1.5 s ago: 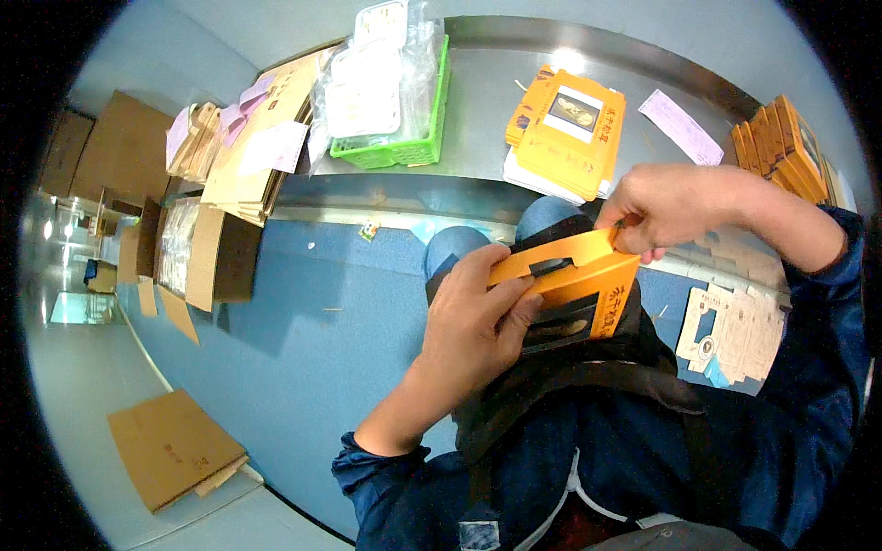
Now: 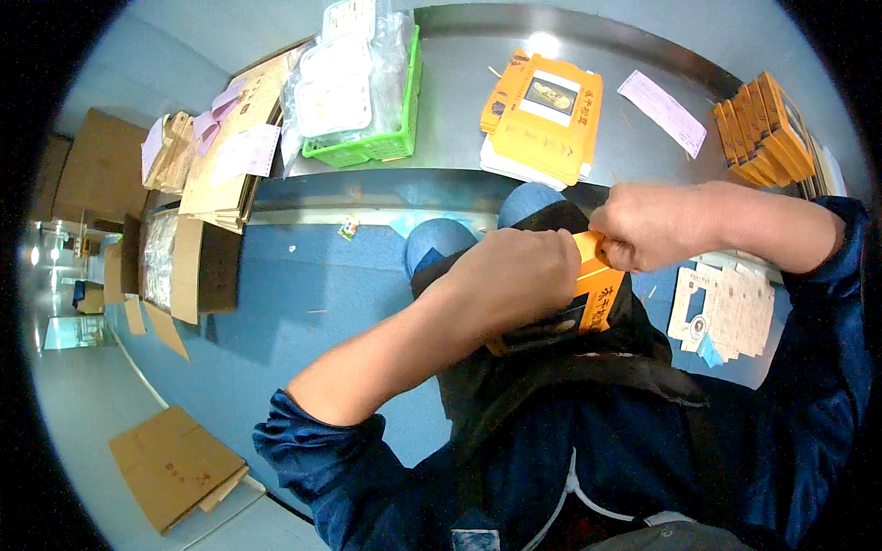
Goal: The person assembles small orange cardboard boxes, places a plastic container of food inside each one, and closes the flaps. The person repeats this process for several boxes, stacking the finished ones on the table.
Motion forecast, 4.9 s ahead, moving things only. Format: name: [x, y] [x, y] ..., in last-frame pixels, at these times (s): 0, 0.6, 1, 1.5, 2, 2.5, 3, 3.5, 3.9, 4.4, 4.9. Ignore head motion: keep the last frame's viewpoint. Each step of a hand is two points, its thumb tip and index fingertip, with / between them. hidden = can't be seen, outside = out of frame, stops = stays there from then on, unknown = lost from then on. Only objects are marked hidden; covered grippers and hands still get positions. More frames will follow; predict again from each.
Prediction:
small orange cardboard box with window: [565, 300] [538, 283] [524, 289] [523, 294] [535, 283] [539, 282] [543, 294] [542, 297] [539, 298] [540, 301] [550, 300]
left hand: [554, 270]/[552, 246] [522, 234]/[503, 221] [482, 242]/[493, 236] [471, 272]/[454, 216] [469, 289]/[439, 237] [468, 275]/[456, 237] [467, 290]/[478, 278] [489, 299]/[484, 273] [515, 327]/[489, 274] [527, 328]/[498, 301] [537, 326]/[490, 264]
right hand: [616, 246]/[623, 250] [593, 220]/[596, 222] [590, 261]/[574, 220] [567, 283]/[554, 255] [625, 245]/[613, 220] [621, 236]/[606, 227] [622, 243]/[603, 242] [595, 260]/[584, 246] [614, 255]/[586, 246] [588, 286]/[579, 268] [590, 305]/[593, 233]

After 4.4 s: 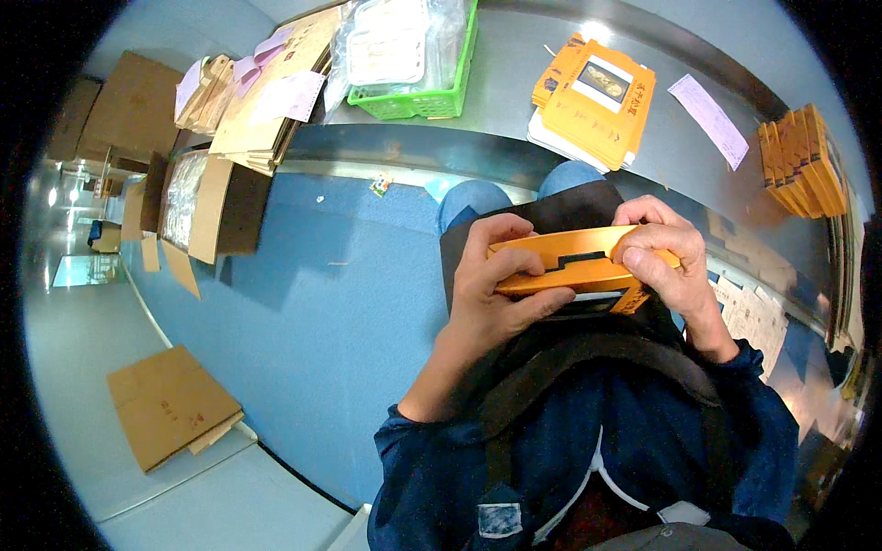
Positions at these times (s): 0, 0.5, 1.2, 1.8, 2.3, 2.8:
small orange cardboard box with window: [580, 270] [591, 270] [588, 215] [568, 122] [577, 126] [537, 157]
left hand: [562, 296]/[539, 262] [573, 295]/[537, 224] [552, 272]/[517, 187] [524, 187]/[491, 158] [551, 187]/[505, 142] [492, 215]/[473, 175]
right hand: [629, 263]/[622, 244] [630, 282]/[640, 213] [620, 231]/[632, 116] [606, 180]/[609, 177] [622, 180]/[635, 182] [602, 162]/[620, 140]

